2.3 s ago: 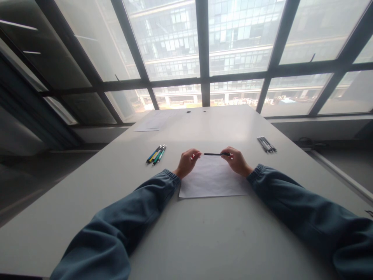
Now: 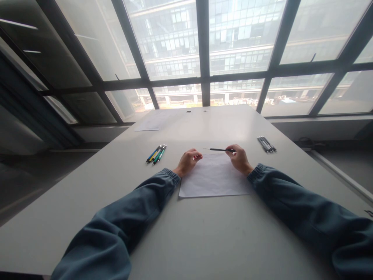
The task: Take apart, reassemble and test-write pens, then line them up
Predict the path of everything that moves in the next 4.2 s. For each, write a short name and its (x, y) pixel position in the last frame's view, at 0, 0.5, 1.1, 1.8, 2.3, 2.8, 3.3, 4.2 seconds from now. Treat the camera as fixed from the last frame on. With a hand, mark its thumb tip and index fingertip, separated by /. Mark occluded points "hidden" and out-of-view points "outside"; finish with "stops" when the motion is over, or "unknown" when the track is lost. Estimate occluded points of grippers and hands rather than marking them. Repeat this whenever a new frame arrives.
thin pen refill: (206, 149) (206, 149) (206, 149) (205, 152) (204, 153) (198, 148) (204, 152) (211, 157)
left hand: (203, 156)/(202, 158) (203, 160)/(205, 160) (200, 158)/(201, 161) (200, 156)/(201, 151) (200, 154)/(200, 155) (192, 149)/(192, 150) (198, 152)/(198, 154) (204, 158)/(204, 159)
right hand: (227, 151)/(226, 151) (227, 151)/(226, 151) (227, 152)/(226, 151) (225, 153)/(224, 152) (225, 153)/(224, 152) (228, 154)/(226, 154) (226, 154)/(225, 151) (219, 158)/(218, 160)

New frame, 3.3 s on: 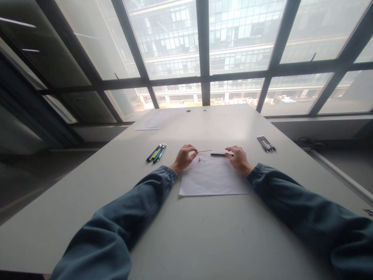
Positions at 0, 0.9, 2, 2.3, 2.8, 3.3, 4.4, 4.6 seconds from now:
thin pen refill: (203, 152) (211, 157) (218, 149) (218, 149) (218, 149) (217, 150) (210, 155) (211, 157)
left hand: (197, 152)/(198, 153) (204, 157)/(204, 159) (195, 153)/(199, 153) (196, 154)/(200, 154) (202, 159)/(203, 157) (202, 158)/(202, 159) stops
right hand: (226, 153)/(224, 151) (219, 157)/(218, 160) (224, 152)/(225, 157) (224, 152)/(225, 157) (225, 152)/(225, 157) (223, 153)/(223, 157) (221, 156)/(220, 159) (220, 157)/(219, 161)

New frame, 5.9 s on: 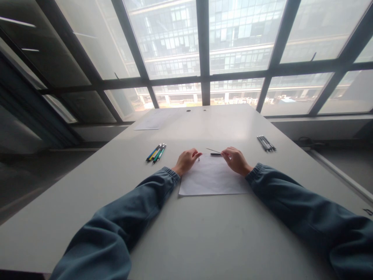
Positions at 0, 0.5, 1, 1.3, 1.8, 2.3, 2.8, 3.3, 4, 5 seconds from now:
thin pen refill: (214, 151) (215, 151) (212, 153) (212, 154) (211, 155) (211, 155) (212, 156) (213, 157) (212, 155) (202, 149)
left hand: (202, 153)/(198, 156) (201, 155)/(200, 156) (203, 153)/(201, 154) (203, 154)/(201, 154) (204, 154)/(202, 156) (204, 155)/(203, 156) (206, 157)/(207, 157) (207, 159)/(208, 158) (204, 156)/(204, 158) (198, 151)/(199, 153)
right hand: (222, 153)/(222, 158) (222, 153)/(222, 158) (221, 155)/(221, 159) (221, 155)/(220, 159) (220, 156)/(220, 160) (221, 155)/(220, 160) (220, 157)/(219, 161) (219, 158)/(219, 163) (221, 154)/(217, 152) (226, 153)/(224, 154)

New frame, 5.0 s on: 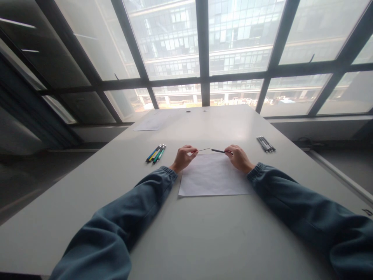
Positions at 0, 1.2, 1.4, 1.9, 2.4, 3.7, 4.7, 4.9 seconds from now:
black pen barrel: (222, 152) (217, 154) stops
left hand: (198, 151)/(198, 153) (202, 156)/(203, 158) (204, 157)/(205, 159) (204, 157)/(205, 159) (205, 156)/(205, 157) stops
right hand: (226, 153)/(224, 154) (223, 155)/(218, 154) stops

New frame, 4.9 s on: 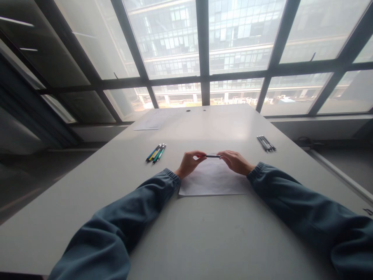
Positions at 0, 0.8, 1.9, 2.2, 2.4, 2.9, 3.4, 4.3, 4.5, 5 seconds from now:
left hand: (207, 157)/(206, 155) (208, 159)/(207, 157) (207, 156)/(204, 161) (207, 158)/(207, 158) (209, 160)/(207, 154) (206, 155)/(203, 165) (207, 158)/(206, 158) (206, 155)/(203, 163) (207, 156)/(204, 162) (208, 158)/(207, 158)

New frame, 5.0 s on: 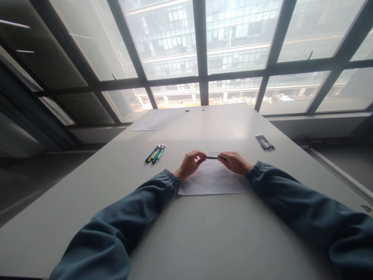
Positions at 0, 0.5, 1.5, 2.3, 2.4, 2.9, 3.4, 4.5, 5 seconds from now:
black pen barrel: (215, 158) (214, 159) (215, 159) (214, 159) (214, 159) (214, 154) (213, 152) (234, 157) (235, 154)
small pen tip cone: hidden hidden hidden hidden hidden (202, 151) (200, 150) (230, 170) (228, 160)
left hand: (207, 158)/(206, 157) (205, 155)/(204, 163) (207, 159)/(205, 163) (207, 160)/(206, 164) (206, 160)/(206, 163) (202, 153)/(203, 152) (200, 151)/(201, 150) (201, 156)/(202, 158) (203, 162)/(205, 162)
right hand: (219, 159)/(218, 160) (218, 160)/(218, 161) (219, 160)/(218, 162) (219, 159)/(218, 162) (219, 159)/(218, 162) (219, 158)/(217, 155) (220, 156)/(218, 154) (236, 140)/(238, 148) (235, 142)/(228, 142)

